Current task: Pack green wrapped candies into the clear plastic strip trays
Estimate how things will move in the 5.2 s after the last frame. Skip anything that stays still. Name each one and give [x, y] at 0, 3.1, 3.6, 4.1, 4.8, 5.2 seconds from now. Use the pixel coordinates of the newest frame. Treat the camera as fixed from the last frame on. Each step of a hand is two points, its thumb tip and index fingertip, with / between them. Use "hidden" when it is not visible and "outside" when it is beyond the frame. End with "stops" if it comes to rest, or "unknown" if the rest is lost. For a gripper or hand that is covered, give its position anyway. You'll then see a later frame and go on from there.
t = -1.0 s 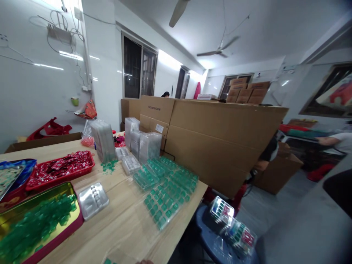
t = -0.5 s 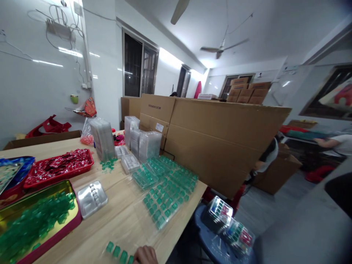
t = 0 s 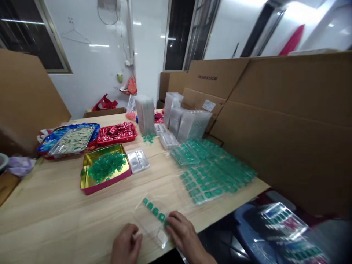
clear plastic strip tray: hidden hidden hidden hidden [116, 231] [119, 223]
green wrapped candy: hidden hidden hidden [105, 165] [106, 202] [110, 204]
left hand: [139, 232]/[139, 236] [98, 230]/[101, 218] unknown
right hand: [171, 224]/[165, 224] [133, 183]/[135, 162] [119, 163]/[117, 163] [113, 169]/[112, 166] [114, 201]/[115, 200] [123, 200]/[120, 205]

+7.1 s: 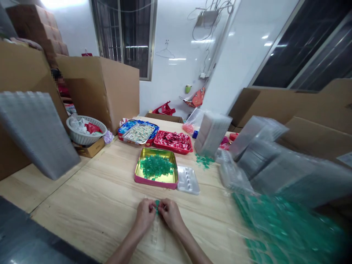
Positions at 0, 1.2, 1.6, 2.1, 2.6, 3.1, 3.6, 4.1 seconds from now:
clear plastic strip tray: [156, 222] hidden [154, 226] [154, 222] [155, 216] [155, 210] [155, 222] [154, 217]
green wrapped candy: hidden [157, 199] [159, 212] [155, 215] [155, 211] stops
green wrapped candy: hidden hidden hidden hidden hidden [162, 170] [157, 211] [155, 220]
left hand: [153, 209]/[157, 207] [159, 199]/[157, 194] [158, 211]/[157, 207] [152, 216]/[155, 217] [153, 212]/[156, 214] [154, 199]/[153, 201] [158, 217]/[157, 208] [154, 221]/[153, 219]
right hand: [162, 209]/[158, 211] [159, 199]/[158, 198] [158, 210]/[160, 207] [159, 216]/[157, 219] [166, 175]/[162, 173] [162, 174]/[161, 171] [157, 218]/[159, 208] [156, 222]/[158, 221]

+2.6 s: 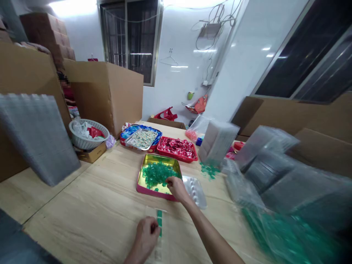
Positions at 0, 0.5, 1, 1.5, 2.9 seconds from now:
clear plastic strip tray: [159, 233] [159, 226] [161, 244] [159, 235] [160, 231]
green wrapped candy: hidden [166, 180] [162, 230] [159, 238] [159, 236]
left hand: [157, 228]/[159, 230] [158, 214]/[157, 216] [165, 238]/[163, 227] [158, 240]/[157, 238] [164, 219]/[163, 211]
right hand: [171, 185]/[166, 184] [166, 184]/[165, 181] [163, 239]/[165, 227] [161, 241]/[162, 240] [163, 221]/[167, 216]

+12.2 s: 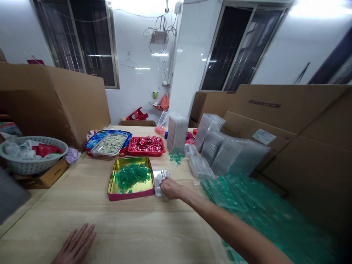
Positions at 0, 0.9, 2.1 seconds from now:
clear plastic strip tray: [162, 183] [147, 226] hidden
left hand: outside/[96, 236] [174, 263]/[169, 224] [75, 194]/[68, 170]

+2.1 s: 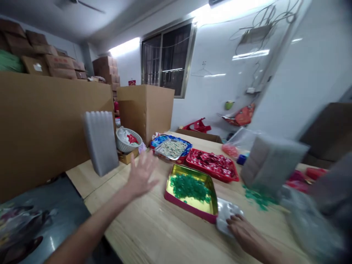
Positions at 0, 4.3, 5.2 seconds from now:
left hand: [155, 176]/[155, 157] [139, 177]/[136, 156] outside/[189, 247]

